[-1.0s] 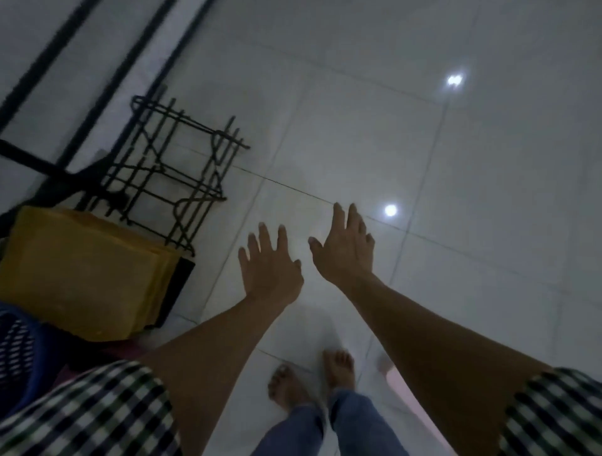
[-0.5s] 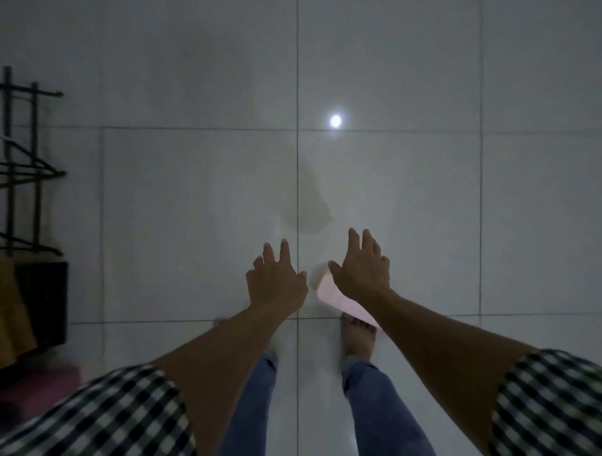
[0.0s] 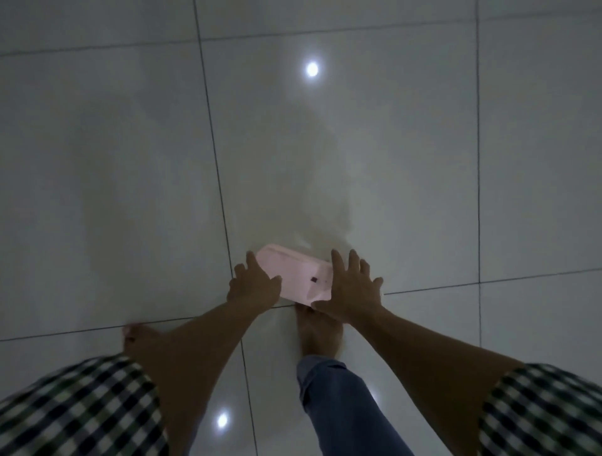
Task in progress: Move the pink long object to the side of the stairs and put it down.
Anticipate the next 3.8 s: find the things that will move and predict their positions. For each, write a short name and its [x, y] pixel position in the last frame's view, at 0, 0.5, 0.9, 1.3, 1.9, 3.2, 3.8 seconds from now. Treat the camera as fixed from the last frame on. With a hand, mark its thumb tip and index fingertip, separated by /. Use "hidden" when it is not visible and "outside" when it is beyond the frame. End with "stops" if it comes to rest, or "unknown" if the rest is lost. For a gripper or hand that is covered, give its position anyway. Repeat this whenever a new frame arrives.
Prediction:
long pink plastic container: [317, 281] [311, 264] outside hidden hidden outside outside
left hand: [279, 275]/[245, 252] [260, 247]/[236, 240] outside unknown
right hand: [310, 306]/[336, 251] [302, 305]/[328, 252] outside unknown

